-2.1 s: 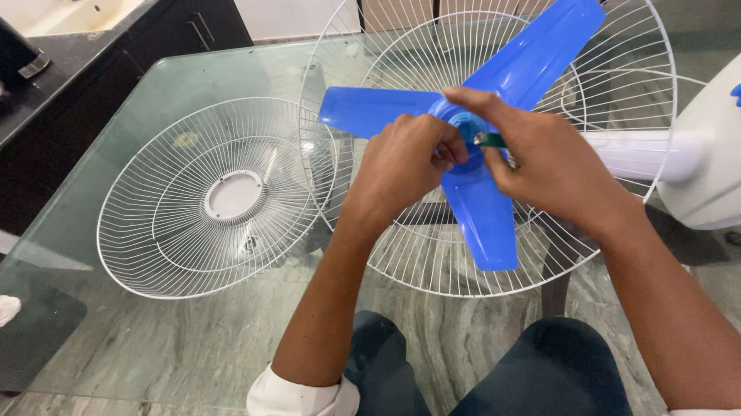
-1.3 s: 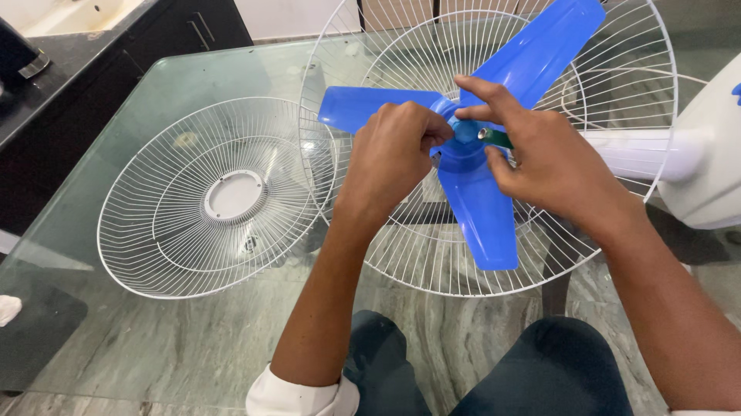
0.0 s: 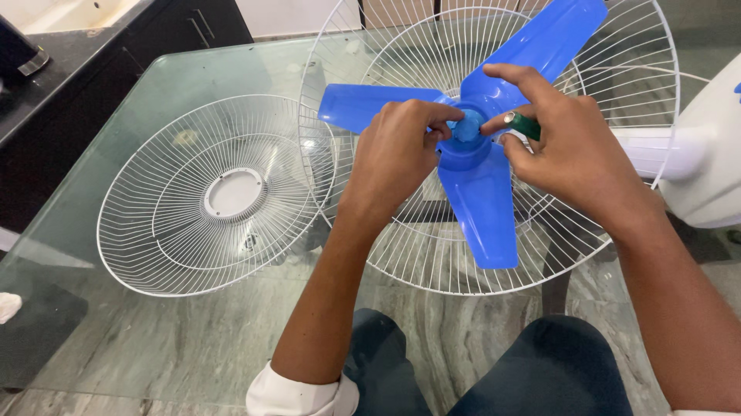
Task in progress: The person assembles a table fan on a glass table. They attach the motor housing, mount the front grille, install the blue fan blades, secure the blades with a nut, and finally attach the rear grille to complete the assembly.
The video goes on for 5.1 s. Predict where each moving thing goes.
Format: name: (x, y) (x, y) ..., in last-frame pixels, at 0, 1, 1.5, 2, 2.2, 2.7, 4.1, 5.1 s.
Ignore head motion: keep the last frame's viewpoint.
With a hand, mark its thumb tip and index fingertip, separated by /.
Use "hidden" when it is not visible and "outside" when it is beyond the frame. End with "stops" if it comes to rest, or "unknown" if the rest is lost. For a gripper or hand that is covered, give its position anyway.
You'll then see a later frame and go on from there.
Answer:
green-handled screwdriver: (522, 125) (477, 147) (511, 129) (477, 144) (466, 152) (518, 130) (513, 131) (517, 124)
left hand: (433, 134)/(459, 112) (443, 156)/(462, 147) (448, 142)/(461, 115) (446, 162)/(458, 148) (453, 170)/(464, 147) (446, 135)/(453, 108) (460, 144)/(469, 112) (462, 147)/(449, 141)
right hand: (510, 142)/(488, 66) (471, 161)/(443, 96) (500, 146)/(476, 71) (477, 162)/(445, 86) (472, 171)/(433, 98) (486, 149)/(481, 121) (485, 151)/(472, 120) (487, 143)/(475, 77)

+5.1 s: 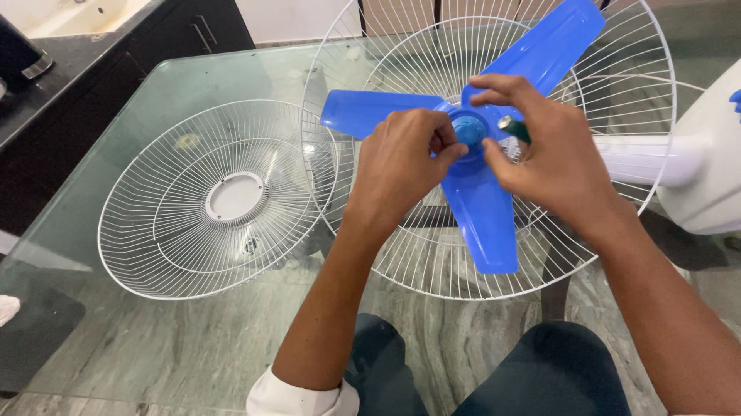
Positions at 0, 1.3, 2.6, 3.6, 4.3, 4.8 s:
green-handled screwdriver: (515, 128) (534, 121) (521, 129) (488, 138) (479, 144) (509, 124)
left hand: (461, 151)/(448, 145) (460, 149)/(448, 120) (445, 139)/(447, 115) (456, 160)/(450, 150) (450, 155)/(447, 148) (457, 150)/(438, 136)
right hand: (486, 147)/(473, 83) (509, 142)/(496, 76) (505, 146)/(482, 93) (479, 153)/(455, 81) (477, 163)/(453, 83) (492, 147)/(476, 80)

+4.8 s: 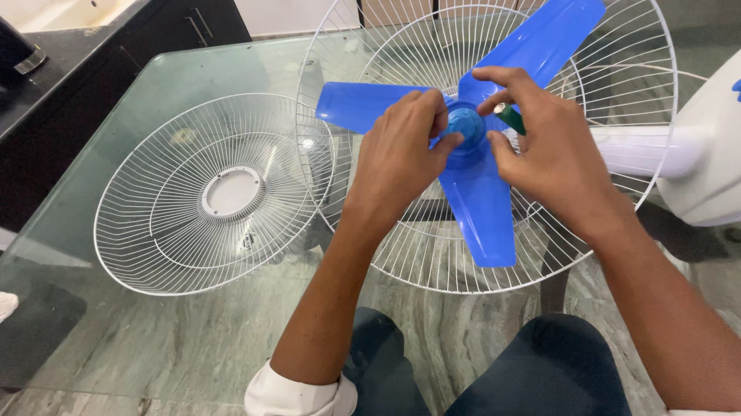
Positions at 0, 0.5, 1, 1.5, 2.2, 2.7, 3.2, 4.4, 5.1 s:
green-handled screwdriver: (509, 118) (495, 126) (462, 148) (493, 142) (474, 151) (498, 136) (471, 151) (500, 127) (541, 136)
left hand: (456, 144)/(437, 130) (445, 146)/(452, 121) (455, 162)/(458, 145) (436, 147)/(461, 108) (446, 159)/(456, 146) (438, 146)/(463, 110) (435, 149)/(445, 143) (460, 149)/(466, 111) (486, 126)/(448, 128)
right hand: (492, 141)/(476, 73) (479, 156)/(469, 80) (465, 173)/(435, 103) (476, 160)/(471, 79) (467, 167)/(446, 78) (483, 152)/(481, 63) (472, 170)/(453, 80) (482, 153)/(485, 62) (505, 164)/(508, 115)

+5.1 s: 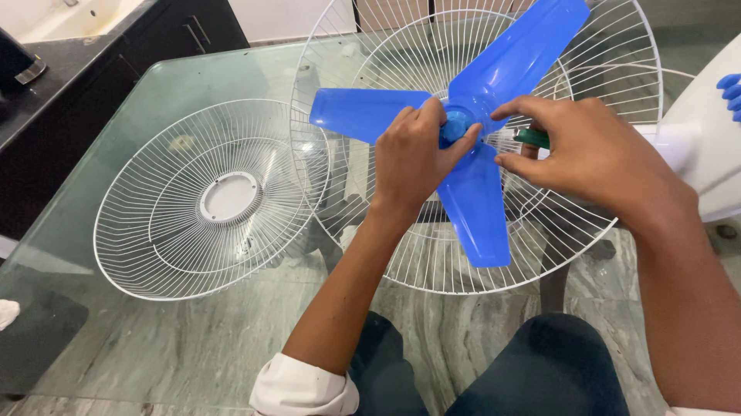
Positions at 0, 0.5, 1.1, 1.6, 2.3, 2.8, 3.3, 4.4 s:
green-handled screwdriver: (531, 138) (533, 139) (523, 145) (523, 146) (526, 147) (524, 147) (512, 154) (476, 167)
left hand: (478, 129)/(441, 130) (458, 151)/(483, 107) (490, 137)/(456, 118) (461, 150)/(483, 113) (467, 150)/(477, 124) (464, 151)/(455, 120) (470, 157)/(443, 113) (469, 156)/(436, 129)
right hand: (497, 165)/(499, 117) (495, 165)/(504, 123) (487, 170)/(496, 134) (485, 176)/(494, 136) (491, 177)/(498, 134) (486, 177)/(492, 136) (477, 181)/(480, 133) (452, 193)/(450, 111)

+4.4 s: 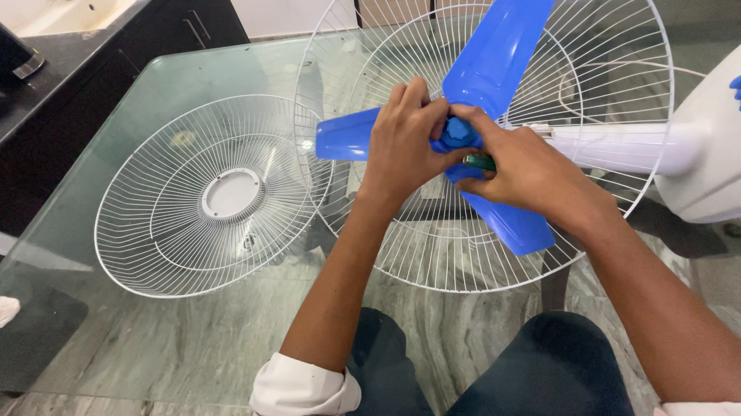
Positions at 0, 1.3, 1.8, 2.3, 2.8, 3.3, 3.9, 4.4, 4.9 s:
blue blade nut: (459, 129) hidden (448, 121) (447, 118) (446, 118) (445, 118) (444, 119) (444, 121) (448, 117)
green-handled screwdriver: (479, 162) (480, 146) (472, 138) (478, 130) (472, 122) (476, 141) (473, 130) (483, 144) (479, 115)
blue three-blade fan propeller: (463, 135) (454, 126) (451, 125) stops
left hand: (472, 151)/(440, 123) (447, 170)/(435, 98) (391, 190)/(384, 149) stops
right hand: (455, 189)/(454, 105) (490, 137)/(452, 136) (442, 148)/(471, 113) (488, 133)/(446, 121) (434, 144)/(463, 107) (482, 133)/(438, 116) (444, 160)/(453, 107) (481, 144)/(439, 123) (448, 155)/(451, 96)

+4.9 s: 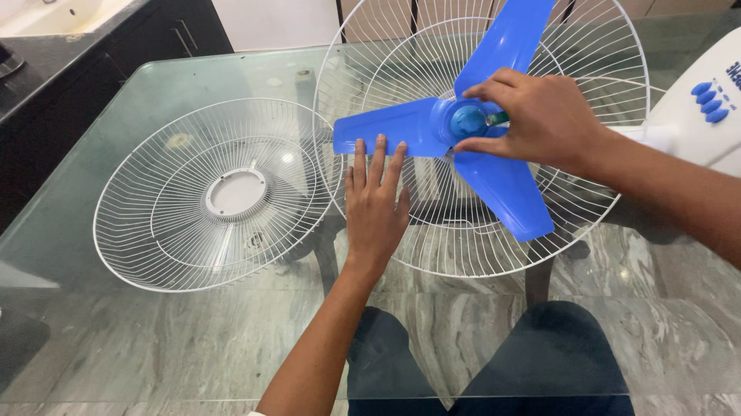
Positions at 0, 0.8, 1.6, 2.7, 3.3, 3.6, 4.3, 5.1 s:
green-handled screwdriver: (497, 119) (496, 144) (492, 142) (485, 141) (487, 133) (482, 126) (490, 156) (692, 127)
right hand: (467, 155)/(470, 102) (503, 138)/(455, 125) (484, 146)/(463, 117) (444, 152)/(480, 119) (496, 133)/(455, 123) (459, 150)/(464, 111) (494, 158)/(458, 155) (675, 158)/(670, 115)

